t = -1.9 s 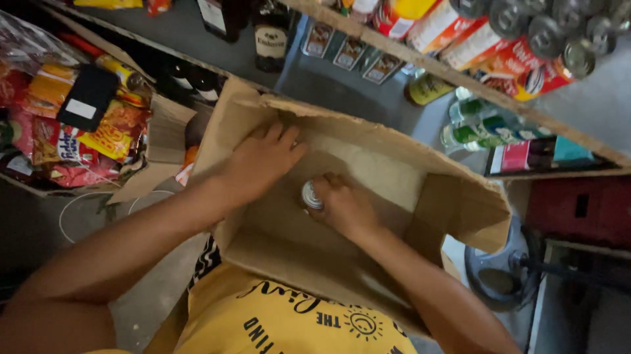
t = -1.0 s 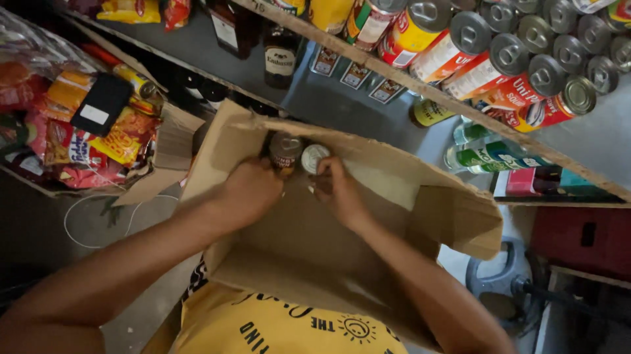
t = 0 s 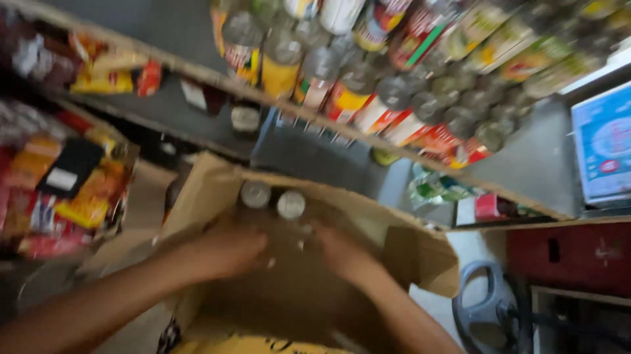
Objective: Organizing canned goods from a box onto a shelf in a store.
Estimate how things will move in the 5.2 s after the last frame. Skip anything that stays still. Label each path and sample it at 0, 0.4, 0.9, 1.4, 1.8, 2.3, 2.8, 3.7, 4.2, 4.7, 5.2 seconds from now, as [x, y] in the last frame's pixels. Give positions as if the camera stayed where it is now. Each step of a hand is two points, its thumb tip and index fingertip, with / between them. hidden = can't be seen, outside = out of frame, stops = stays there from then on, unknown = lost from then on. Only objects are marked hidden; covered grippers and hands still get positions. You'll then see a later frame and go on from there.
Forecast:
dark Family's can with gold lid: [380, 22] [380, 22] [380, 22] [404, 22] [423, 22] [366, 236] [334, 227] [308, 219] stops
red and green can: [419, 41] [419, 41] [419, 41] [432, 44] [450, 59] [408, 235] [351, 241] [335, 230] stops
left hand: [257, 261]/[248, 252] [363, 115]/[367, 95] [403, 54]/[445, 12] [403, 30]/outside [403, 53]/[436, 15] [370, 258]/[376, 211] [320, 240]/[336, 226] [307, 256]/[305, 249] [319, 203]/[315, 190] [284, 1]/outside [305, 22]/outside
right hand: [308, 245]/[303, 223] [411, 147]/[414, 117] [434, 75]/[465, 22] [427, 67]/[463, 40] [447, 78]/[477, 65] [407, 257]/[432, 204] [349, 259]/[357, 223] [341, 259]/[337, 232] [339, 249]/[335, 228] [351, 48]/outside [336, 35]/outside

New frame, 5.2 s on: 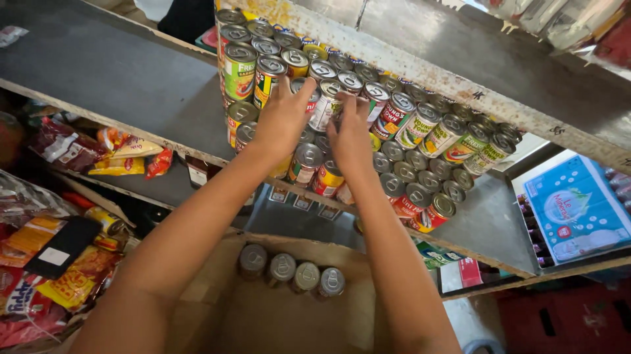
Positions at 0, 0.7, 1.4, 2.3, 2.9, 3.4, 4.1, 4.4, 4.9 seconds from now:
red and white Uni Pak can: [305, 96] [354, 172] [380, 310] [361, 289] stops
white and green can with gold lid: [326, 105] [390, 179] [396, 315] [384, 299] stops
light green Fresca can: [239, 72] [239, 72] [239, 72] [239, 72] [239, 72] [239, 72] [242, 67] [255, 165] [276, 322]
yellow and black Young's Town can: [268, 81] [268, 81] [268, 81] [268, 81] [268, 81] [268, 81] [284, 89] [314, 185] [305, 335]
left hand: [307, 114]/[310, 79] [362, 187]/[352, 150] [376, 323]/[382, 297] [357, 332]/[363, 319] [332, 214]/[331, 209] [231, 95]/[237, 60] [242, 88]/[231, 61] [252, 187]/[235, 144] [272, 342]/[283, 302]
right hand: [329, 122]/[344, 94] [380, 189]/[409, 156] [398, 333]/[398, 294] [390, 336]/[390, 328] [347, 240]/[338, 221] [286, 113]/[275, 75] [282, 110]/[299, 97] [316, 205]/[331, 161] outside/[309, 317]

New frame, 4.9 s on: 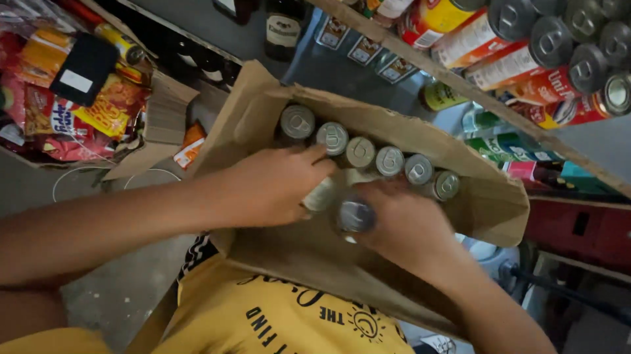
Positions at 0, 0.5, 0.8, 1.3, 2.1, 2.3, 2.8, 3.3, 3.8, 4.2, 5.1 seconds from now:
light green Fresca can: [319, 194] [292, 170] [279, 159] stops
yellow and black Young's Town can: [356, 216] [313, 175] stops
green sardine can: outside outside outside outside outside outside outside [621, 160] [382, 194] [360, 186] [393, 210]
white and pale green can: outside outside outside outside outside outside outside outside [413, 214] [394, 198] [502, 287]
left hand: [312, 215]/[331, 172] [283, 162]/[294, 145] [274, 211]/[273, 203] [276, 215]/[267, 202] outside outside outside [581, 176]/outside [360, 205]/[392, 175] [346, 181]/[375, 163] outside
right hand: [360, 238]/[358, 193] [342, 191]/[332, 165] [335, 230]/[341, 222] [333, 216]/[328, 200] outside outside outside outside [409, 233]/[412, 188] [393, 207]/[397, 173] outside

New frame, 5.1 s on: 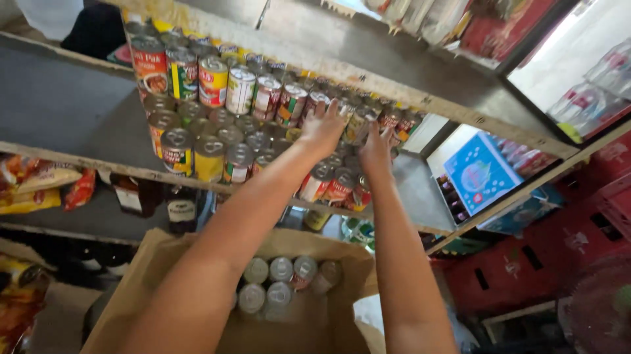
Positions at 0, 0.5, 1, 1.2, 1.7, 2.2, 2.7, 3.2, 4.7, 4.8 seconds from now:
cream Young's Town can: [340, 115] [345, 139] [338, 192] [326, 247] [313, 318] [306, 323] [299, 328] [292, 332] stops
cream Young's Town can: [361, 125] [365, 145] [351, 213] [338, 263] [327, 318] [325, 320] [322, 317] [317, 336] stops
orange and green labelled can: [291, 105] [291, 105] [291, 105] [291, 105] [291, 105] [291, 105] [291, 105] [291, 105] [276, 127] [276, 132]
dark red Young's Town can: [314, 108] [314, 108] [314, 108] [314, 108] [314, 108] [314, 108] [314, 108] [314, 108] [313, 139] [314, 145]
left hand: [330, 137]/[343, 114] [341, 148]/[348, 126] [345, 206]/[334, 170] [334, 260]/[326, 223] [311, 334]/[313, 307] [303, 336]/[310, 318] [301, 348]/[305, 335] [277, 140]/[282, 112] [279, 145]/[270, 126] [278, 150]/[268, 131]
right hand: [368, 146]/[373, 119] [358, 153]/[370, 147] [359, 216]/[379, 182] [356, 275]/[358, 238] [332, 337]/[334, 305] [326, 334]/[330, 314] [323, 338]/[324, 329] [314, 158]/[319, 129] [304, 152]/[331, 138] [304, 158]/[334, 136]

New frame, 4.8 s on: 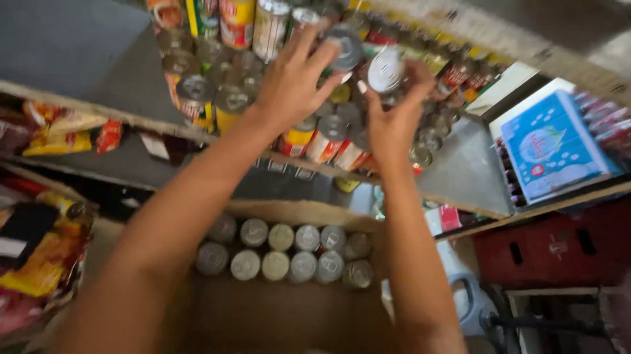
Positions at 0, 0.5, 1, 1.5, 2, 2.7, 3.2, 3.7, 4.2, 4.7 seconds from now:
orange and green labelled can: [341, 49] [277, 198] [214, 297] hidden hidden [193, 306] stops
dark red Young's Town can: [385, 72] [331, 199] [250, 297] [227, 301] [231, 300] [233, 310] stops
white can with green print: [269, 29] [269, 29] [269, 29] [269, 29] [269, 29] [269, 29] [265, 20] [260, 28] [273, 22] [303, 153]
maroon and white can: [304, 26] [304, 26] [304, 26] [304, 26] [304, 26] [304, 26] [294, 36] [301, 53] [304, 48] [351, 170]
left hand: [339, 75]/[331, 47] [285, 213]/[270, 181] [211, 319]/[226, 275] [202, 293]/[209, 275] [197, 293]/[220, 253] [265, 46]/outside [263, 55]/[256, 8] [267, 49]/[249, 13] [270, 50]/outside [313, 191]/[293, 129]
right hand: [367, 88]/[412, 60] [333, 219]/[343, 164] [251, 318]/[248, 276] [247, 299]/[236, 286] [255, 301]/[234, 271] [295, 66]/[311, 20] [297, 69]/[314, 26] [292, 69]/[318, 51] [297, 64]/[310, 17] [341, 195]/[352, 144]

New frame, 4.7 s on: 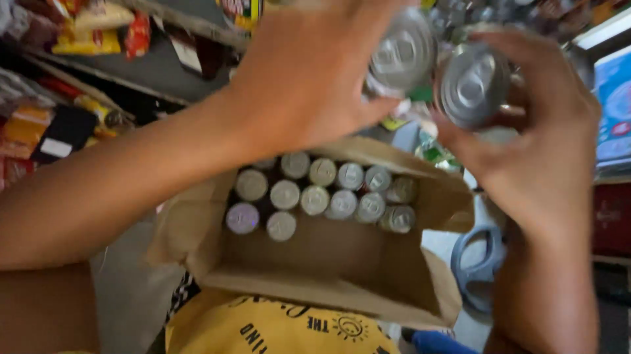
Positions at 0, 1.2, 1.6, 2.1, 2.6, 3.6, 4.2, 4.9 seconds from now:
white can with green print: [399, 57] [310, 228] stops
maroon and white can: [468, 87] [336, 229] stops
dark green Young's Town can: outside outside outside outside outside [444, 171] [391, 244] [383, 234]
yellow and red 555 can: outside outside outside outside outside [482, 202] [413, 252] [411, 240]
left hand: [401, 111]/[404, 14] [305, 236]/[328, 206] [339, 170]/[344, 131] outside outside [429, 205]/[463, 138] [376, 261]/[401, 232] [385, 253]/[404, 213]
right hand: [436, 120]/[481, 48] [350, 237]/[350, 213] [349, 195]/[353, 159] outside outside [481, 228]/[505, 159] [413, 274]/[411, 237] [407, 259]/[420, 207]

